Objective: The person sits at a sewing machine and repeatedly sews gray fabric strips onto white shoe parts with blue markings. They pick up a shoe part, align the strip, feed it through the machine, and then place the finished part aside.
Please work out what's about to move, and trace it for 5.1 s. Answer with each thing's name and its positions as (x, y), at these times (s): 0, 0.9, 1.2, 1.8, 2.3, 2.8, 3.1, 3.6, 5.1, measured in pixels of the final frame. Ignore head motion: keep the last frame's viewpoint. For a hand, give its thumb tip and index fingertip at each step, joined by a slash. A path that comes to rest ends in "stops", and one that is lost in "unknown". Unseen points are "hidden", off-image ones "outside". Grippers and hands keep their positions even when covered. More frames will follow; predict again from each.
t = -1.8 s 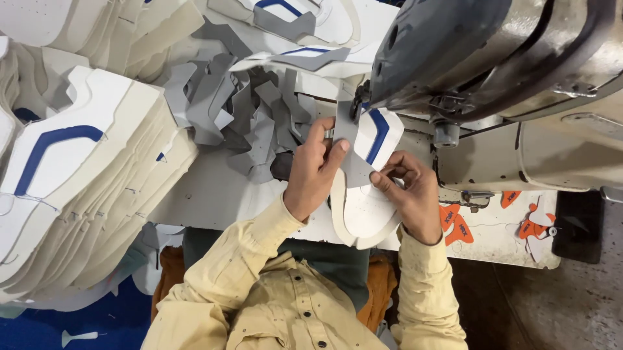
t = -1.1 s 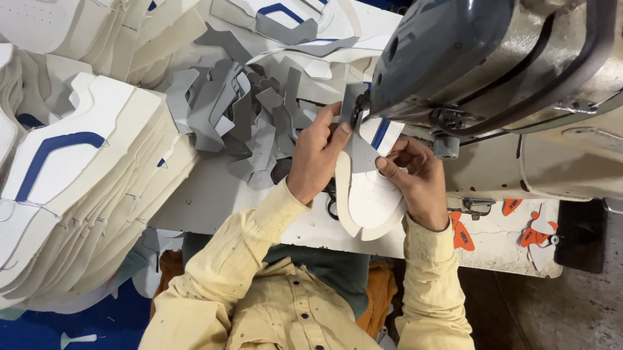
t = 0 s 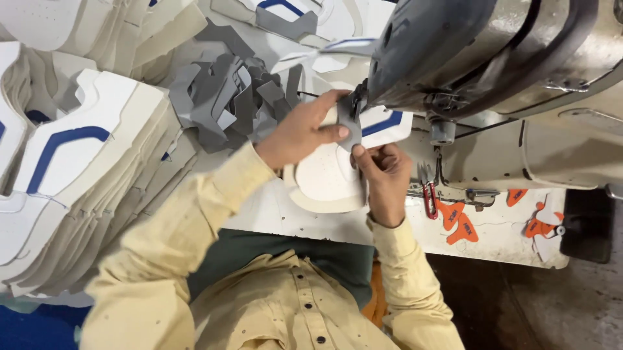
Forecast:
white shoe upper with blue markings: (350, 146) (338, 134) (363, 139) (356, 130) (357, 124) (356, 118) (355, 112) (355, 112) (324, 103)
white shoe upper with blue markings: (331, 51) (331, 51) (331, 51) (331, 51) (331, 51) (331, 51) (331, 51) (262, 11) (303, 17)
black scissors: (337, 195) (337, 195) (337, 195) (337, 195) (337, 195) (335, 197) (327, 187) (282, 153) (328, 176)
gray fabric strip: (349, 122) (355, 87) (352, 90) (316, 96) (314, 99) (311, 100) (314, 100) (314, 100) (300, 117)
left hand: (348, 126)/(351, 88) (354, 106)/(367, 81) (354, 104)/(360, 78) (329, 124)/(326, 101) (340, 129)/(313, 103) (336, 130)/(312, 105) (282, 104)/(257, 85) (262, 78)/(256, 57) (325, 120)/(329, 108)
right hand: (355, 150)/(358, 149) (366, 210)/(375, 182) (377, 203)/(396, 177) (366, 173)/(385, 143) (385, 163)/(395, 134) (343, 209)/(345, 190) (345, 225)/(340, 216) (310, 169)/(285, 184) (376, 172)/(386, 140)

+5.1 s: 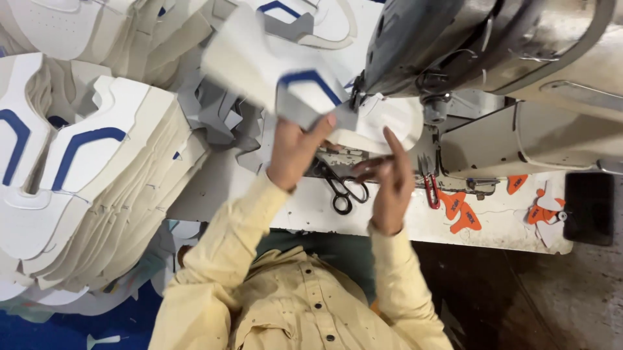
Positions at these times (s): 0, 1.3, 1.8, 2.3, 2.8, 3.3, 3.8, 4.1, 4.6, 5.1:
white shoe upper with blue markings: (326, 97) (313, 53) (333, 57) (256, 153) (256, 153) (256, 153) (256, 153) (256, 153) hidden hidden
white shoe upper with blue markings: (49, 160) (49, 160) (49, 160) (49, 160) (54, 143) (308, 218) (358, 188) (346, 183) (333, 189) (333, 191)
gray fabric strip: (304, 113) (312, 72) (329, 64) hidden hidden hidden hidden hidden hidden hidden
left hand: (328, 114)/(332, 103) (326, 71)/(332, 70) (343, 66)/(336, 68) (250, 219)/(236, 167) (43, 165)/outside (257, 259)/(252, 219) (293, 180)/(277, 160) (220, 121)/(209, 110) (293, 215)/(287, 200) (305, 212)/(296, 203)

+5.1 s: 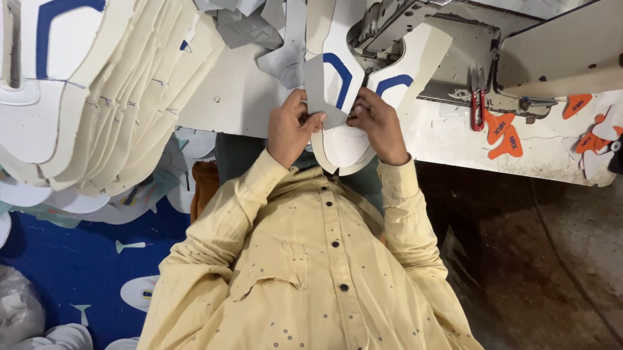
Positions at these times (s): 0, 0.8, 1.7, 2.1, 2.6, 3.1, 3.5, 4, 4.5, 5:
white shoe upper with blue markings: (358, 92) (361, 93) (362, 99) (363, 100) (363, 104) (366, 106) (372, 122) (381, 103) (345, 47) (354, 26)
gray fabric strip: (318, 95) (321, 96) (327, 105) (333, 106) (326, 109) (332, 113) (339, 140) (341, 116) (309, 30) (334, 12)
left hand: (325, 114)/(315, 102) (327, 118)/(302, 89) (336, 129)/(328, 118) (331, 119)/(334, 110) (345, 135)/(332, 109) (347, 140)/(334, 115) (348, 114)/(349, 107) (386, 83)/(379, 74) (369, 10)/(367, 16) outside
right hand: (356, 109)/(351, 91) (348, 124)/(352, 97) (353, 136)/(358, 106) (360, 138)/(366, 108) (363, 138)/(367, 109) (360, 146)/(369, 118) (364, 163)/(373, 139) (348, 143)/(365, 129) (316, 85)/(336, 63) (343, 70)/(364, 46)

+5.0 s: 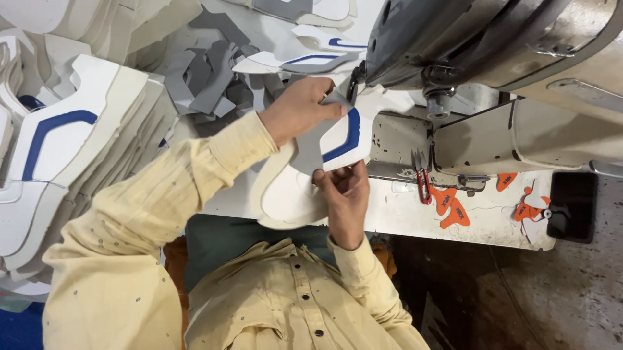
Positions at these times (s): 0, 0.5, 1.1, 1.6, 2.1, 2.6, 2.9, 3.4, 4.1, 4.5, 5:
white shoe upper with blue markings: (307, 56) (307, 56) (307, 56) (307, 56) (307, 56) (321, 46) (319, 45) (312, 45) (292, 6) stops
white shoe upper with blue markings: (326, 146) (360, 159) (367, 149) (368, 144) (365, 145) (375, 145) (375, 145) (375, 145) (375, 145) (366, 154) (363, 150)
black scissors: hidden hidden hidden hidden (324, 197) (298, 238) (317, 162) (323, 149) (308, 184) (311, 207) (311, 207)
gray fabric strip: (311, 67) (311, 67) (311, 67) (311, 67) (311, 67) (321, 52) (318, 53) (313, 51) outside hidden hidden
gray fabric strip: (311, 141) (345, 149) (348, 137) (350, 134) (347, 131) (358, 141) (358, 141) (358, 141) (358, 141) (345, 143) (342, 139)
left hand: (345, 112)/(338, 110) (351, 125)/(339, 114) (346, 126)/(343, 105) (348, 115)/(342, 96) (330, 118)/(330, 98) (301, 62)/(296, 58) (298, 66)/(292, 64) (293, 67)/(286, 65) (306, 54)/(296, 37) (362, 165)/(334, 122) (354, 157)/(333, 117)
right hand: (319, 172)/(334, 154) (363, 178)/(372, 161) (369, 168)/(379, 154) (343, 242)/(336, 238) (336, 203)/(337, 194) (321, 256)/(296, 251) (349, 170)/(308, 182) (348, 165)/(321, 173) (316, 216)/(321, 198) (399, 184)/(403, 163) (368, 168)/(372, 156)

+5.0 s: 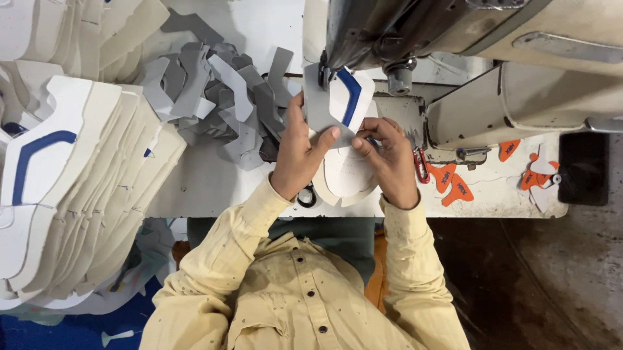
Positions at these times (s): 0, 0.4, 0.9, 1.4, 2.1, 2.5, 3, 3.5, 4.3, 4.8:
white shoe upper with blue markings: (346, 122) (342, 122) (342, 117) (339, 117) (313, 107) (311, 106) (319, 111) (332, 107) (331, 93) (326, 88)
gray fabric strip: (321, 112) (326, 113) (325, 105) (328, 100) (316, 77) (316, 75) (315, 56) (315, 47) (286, 66) (283, 56)
left hand: (336, 128)/(312, 90) (326, 101)/(313, 79) (319, 101)/(313, 79) (320, 79)/(322, 62) (314, 91)/(313, 62) (312, 84)/(313, 61) (314, 72)/(314, 50) (312, 70)/(311, 39) (306, 88)/(299, 66) (302, 64)/(303, 58)
right hand: (353, 140)/(357, 128) (349, 140)/(356, 140) (349, 134)/(357, 133) (343, 121)/(348, 131) (323, 110)/(321, 121) (326, 102)/(323, 117) (334, 175)/(351, 147) (357, 159)/(372, 132) (353, 135)/(368, 101) (337, 134)/(354, 103)

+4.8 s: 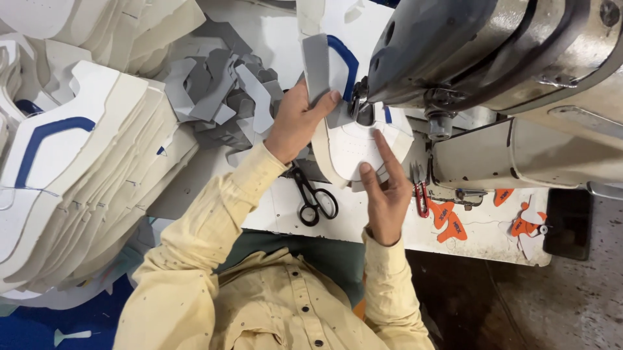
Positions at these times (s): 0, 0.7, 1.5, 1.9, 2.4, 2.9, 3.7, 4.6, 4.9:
white shoe upper with blue markings: (355, 117) (315, 107) (306, 60) (329, 47) (351, 57) (325, 59) (282, 112) stops
white shoe upper with blue markings: (37, 160) (37, 160) (37, 160) (37, 160) (37, 160) (37, 160) (13, 127) (358, 191) (337, 188)
gray fabric strip: (319, 83) (305, 120) (311, 86) (333, 82) (347, 86) (323, 68) hidden (315, 100) (315, 100)
left hand: (337, 92)/(335, 85) (332, 129)/(339, 142) (337, 95)/(341, 108) (338, 83)/(334, 80) (357, 92)/(355, 84) (334, 80)/(336, 74) outside (326, 229)/(327, 199) (234, 84)/(211, 65)
right hand: (362, 163)/(381, 134) (400, 133)/(399, 120) (455, 136)/(463, 112) unknown

